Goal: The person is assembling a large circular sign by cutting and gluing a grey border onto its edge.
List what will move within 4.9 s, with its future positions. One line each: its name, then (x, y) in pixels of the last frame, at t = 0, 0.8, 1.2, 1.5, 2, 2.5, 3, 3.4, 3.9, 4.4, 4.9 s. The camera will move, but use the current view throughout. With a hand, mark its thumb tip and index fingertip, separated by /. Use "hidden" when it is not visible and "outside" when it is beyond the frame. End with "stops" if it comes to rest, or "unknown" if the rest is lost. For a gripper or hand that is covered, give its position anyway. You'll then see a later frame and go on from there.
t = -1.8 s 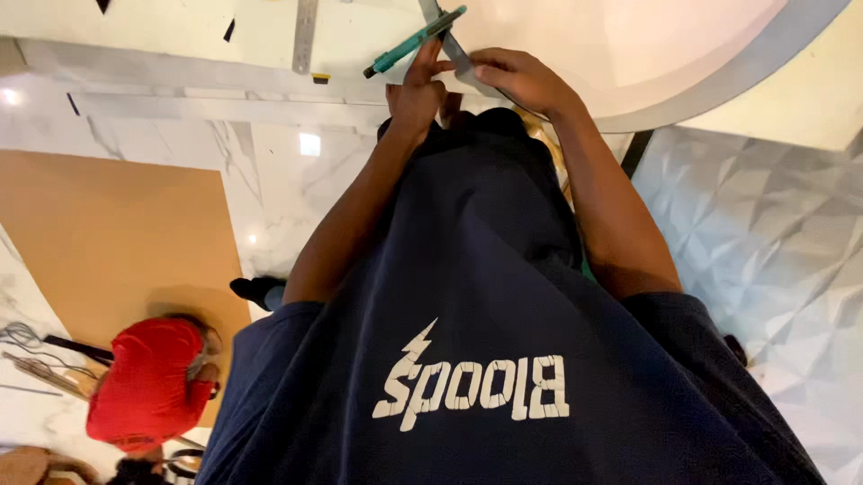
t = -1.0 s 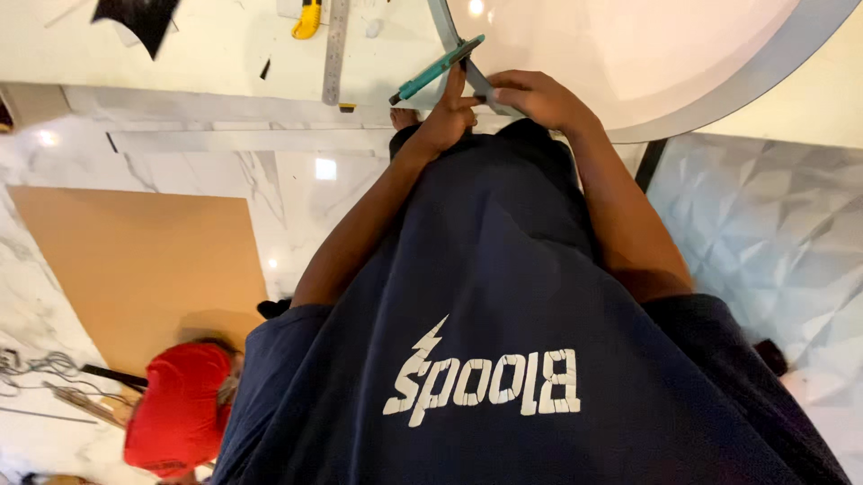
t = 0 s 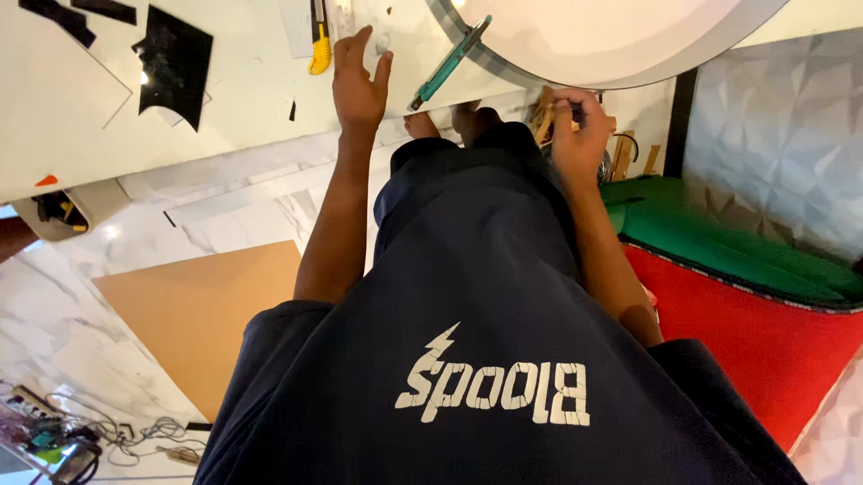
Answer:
small white glue bottle: (380, 44) (536, 113) (576, 41) (528, 41) (525, 42) (523, 47) (541, 37) (572, 5) (567, 5) (574, 3) (569, 15)
left hand: (384, 51)/(370, 29) (543, 119)/(528, 113) (484, 110)/(486, 82) (483, 97)/(463, 53) (479, 85)/(458, 61) (493, 83)/(445, 58) (484, 60)/(463, 54) (460, 55)/(451, 58) (458, 58)/(456, 57) (462, 43)/(455, 46) (471, 39)/(462, 46)
right hand: (566, 103)/(553, 99) (518, 115)/(513, 81) (558, 58)/(547, 53) (522, 52)/(504, 57) (516, 53)/(503, 63) (514, 54)/(505, 63) (534, 54)/(518, 41) (566, 12)/(560, 18) (563, 11)/(555, 16) (563, 13)/(568, 17) (558, 30)/(561, 24)

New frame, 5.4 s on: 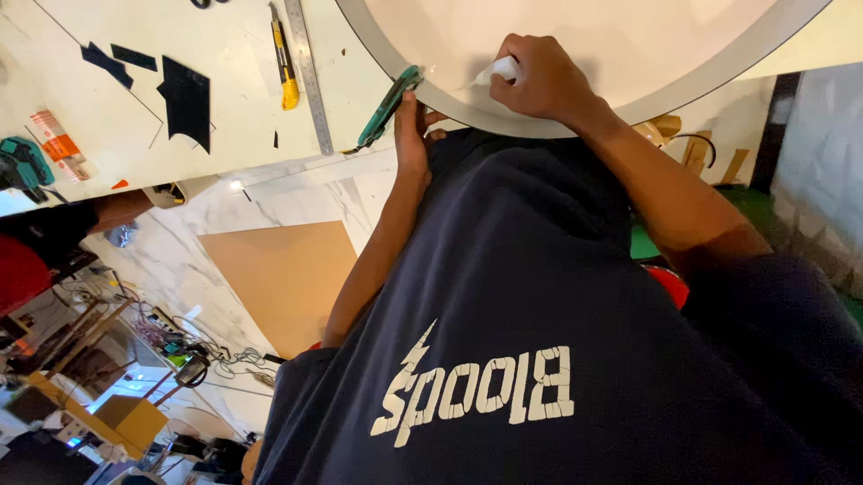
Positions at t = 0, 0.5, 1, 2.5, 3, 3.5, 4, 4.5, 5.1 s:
small white glue bottle: (500, 70) (500, 71) (502, 70) (473, 49) (468, 86) (474, 83) (469, 89) stops
left hand: (408, 95)/(428, 86) (407, 96)/(422, 92) (406, 96)/(421, 91) (398, 80)/(414, 69) (405, 103)/(415, 87) (402, 103)/(420, 92) (402, 108)/(424, 115) (400, 112)/(420, 114) (406, 105)/(418, 100)
right hand: (496, 81)/(502, 72) (496, 81)/(503, 76) (500, 80)/(504, 76) (444, 73)/(442, 80) (444, 110)/(468, 103) (448, 102)/(477, 99) (444, 108)/(474, 103) stops

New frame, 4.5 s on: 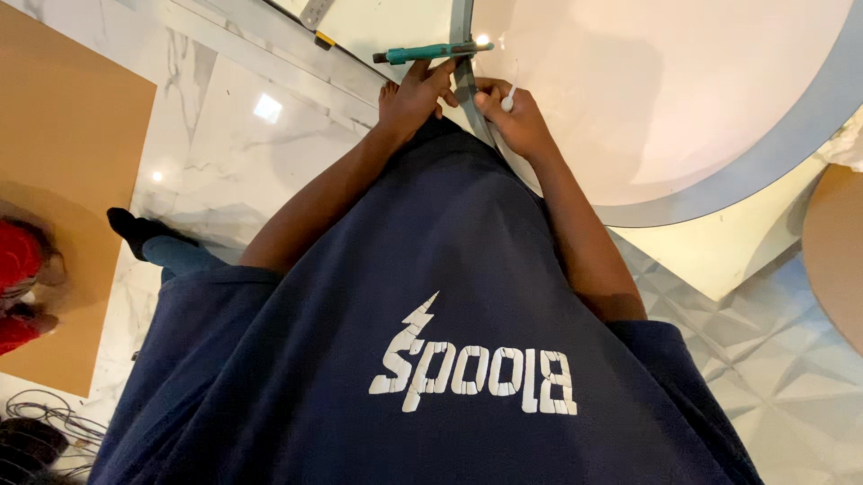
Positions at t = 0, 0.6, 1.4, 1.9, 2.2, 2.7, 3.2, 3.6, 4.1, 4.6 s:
left hand: (455, 64)/(453, 79) (456, 61)/(443, 62) (443, 73)/(464, 57) (475, 71)/(458, 55) (477, 70)/(459, 60) (478, 70)/(458, 62) (478, 71)/(447, 59) (479, 71)/(452, 60) (476, 72)/(464, 58) (474, 72)/(458, 53)

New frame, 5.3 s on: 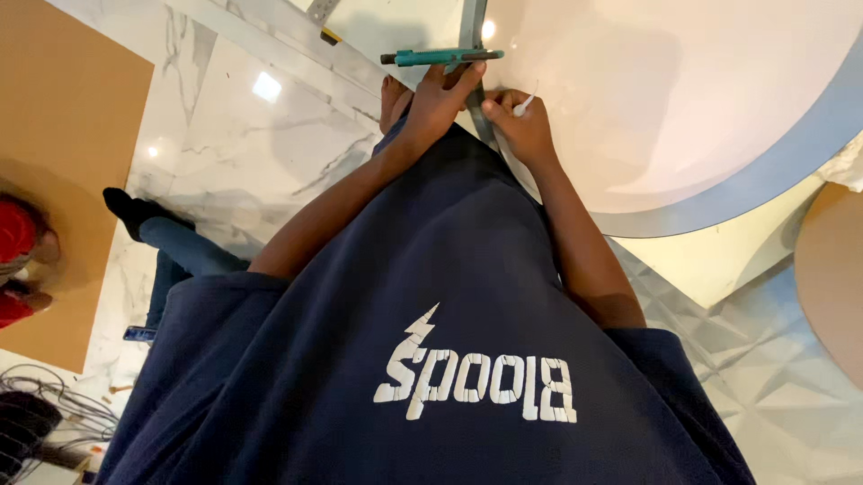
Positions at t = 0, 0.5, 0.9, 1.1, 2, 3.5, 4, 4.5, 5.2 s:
left hand: (480, 71)/(465, 88) (482, 67)/(481, 78) (487, 67)/(486, 79) (486, 66)/(486, 79) (485, 69)/(484, 84) (466, 63)/(466, 87) (474, 55)/(470, 74) (472, 58)/(475, 65) (464, 64)/(468, 55)

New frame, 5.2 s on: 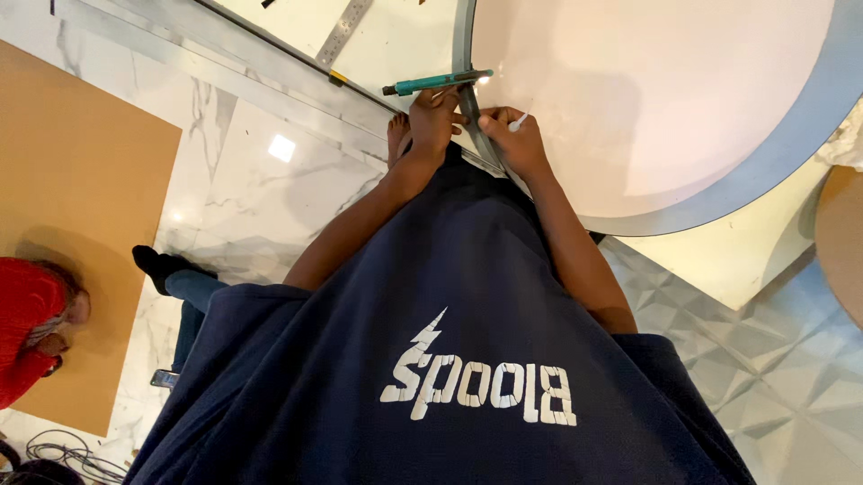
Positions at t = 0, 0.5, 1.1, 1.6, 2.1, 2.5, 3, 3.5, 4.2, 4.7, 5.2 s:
small white glue bottle: (516, 124) (516, 123) (514, 120) (515, 120) (517, 120) (514, 119) (514, 122) (514, 125) (511, 120) (510, 98) (502, 98)
left hand: (452, 97)/(455, 89) (460, 96)/(461, 88) (464, 105)/(462, 78) (457, 80)/(451, 82) (453, 80)/(447, 76) (453, 82)/(446, 77) (449, 85)/(446, 70) (453, 74)/(444, 65) (451, 95)/(455, 112) (458, 106)/(460, 89) (453, 104)/(465, 98)
right hand: (481, 120)/(505, 135) (480, 117)/(506, 133) (474, 110)/(496, 130) (476, 110)/(499, 131) (473, 108)/(496, 130) (475, 108)/(496, 130) (472, 112)/(495, 131) (474, 112)/(492, 132) (478, 113)/(496, 129) (484, 96)/(472, 88) (475, 94)/(463, 96)

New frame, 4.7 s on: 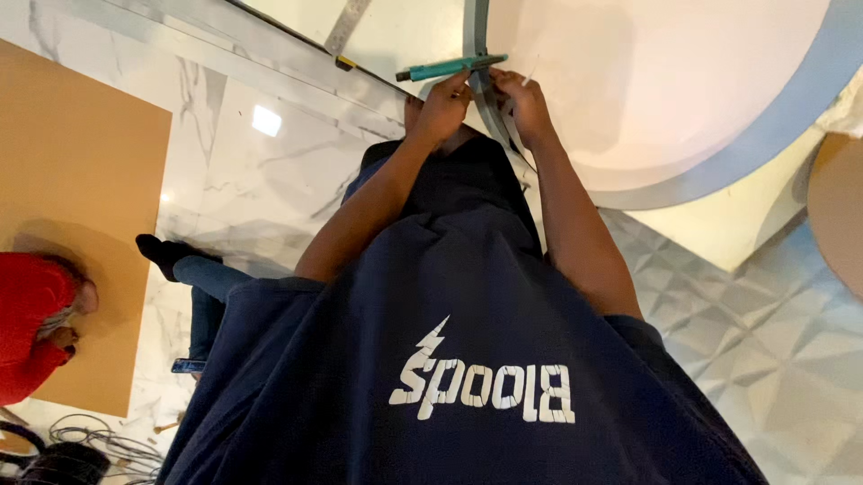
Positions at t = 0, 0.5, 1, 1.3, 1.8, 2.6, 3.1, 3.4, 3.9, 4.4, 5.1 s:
left hand: (469, 88)/(469, 69) (465, 87)/(476, 80) (476, 81)/(478, 71) (479, 68)/(472, 72) (504, 64)/(490, 74) (498, 115)/(474, 70) (491, 114)/(474, 75) (498, 114)/(469, 68) (492, 113)/(467, 68) (491, 76)/(486, 67) (481, 65)/(487, 75)
right hand: (499, 82)/(486, 72) (491, 80)/(477, 81) (479, 81)/(481, 87) (479, 75)/(489, 95) (483, 71)/(487, 85) (485, 71)/(485, 83) (484, 70)/(487, 86) (483, 73)/(492, 91) (480, 68)/(483, 82) (481, 69)/(488, 89) (480, 81)/(482, 86)

